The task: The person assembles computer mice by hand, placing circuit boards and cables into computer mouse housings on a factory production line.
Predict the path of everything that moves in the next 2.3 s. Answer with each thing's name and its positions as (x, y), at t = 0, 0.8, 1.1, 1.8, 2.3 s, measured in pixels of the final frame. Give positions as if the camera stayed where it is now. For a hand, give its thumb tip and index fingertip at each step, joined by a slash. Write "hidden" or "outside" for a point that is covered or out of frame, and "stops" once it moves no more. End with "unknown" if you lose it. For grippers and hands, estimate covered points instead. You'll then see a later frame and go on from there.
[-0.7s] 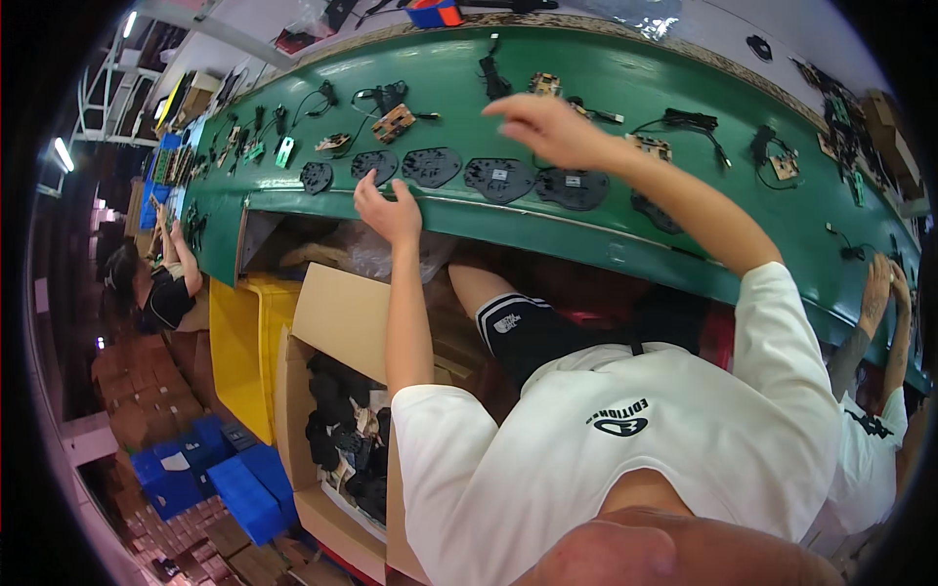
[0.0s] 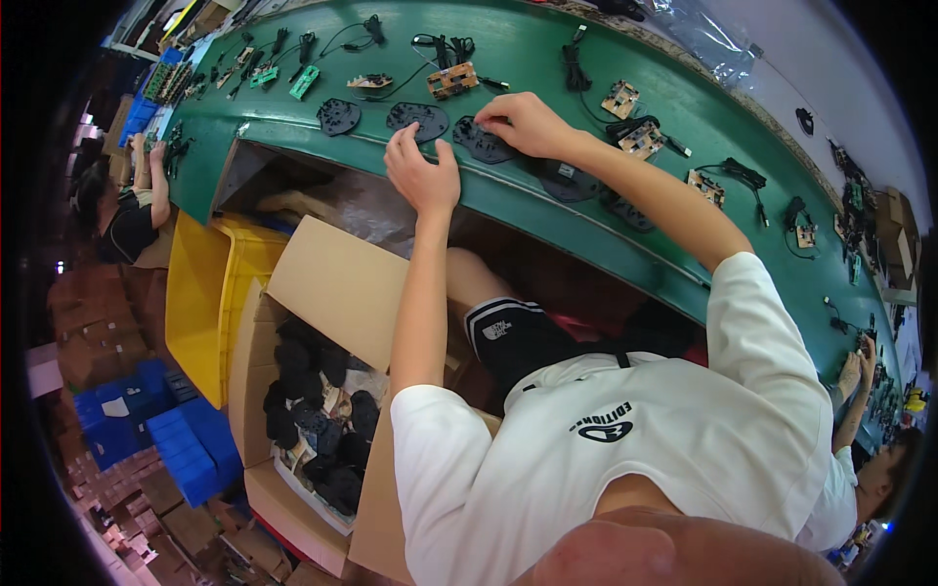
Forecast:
small clear mouse lens: (479, 125) (499, 136) (492, 147) stops
small clear mouse lens: hidden hidden hidden (730, 91) (542, 143)
left hand: (439, 141)/(415, 124) (439, 137)/(416, 120) (419, 155)/(397, 140) (408, 154)/(388, 140) (393, 129)/(373, 117)
right hand: (484, 129)/(478, 120) (507, 136)/(511, 125) (673, 72)/(676, 69) (728, 91)/(729, 90) (554, 150)/(552, 143)

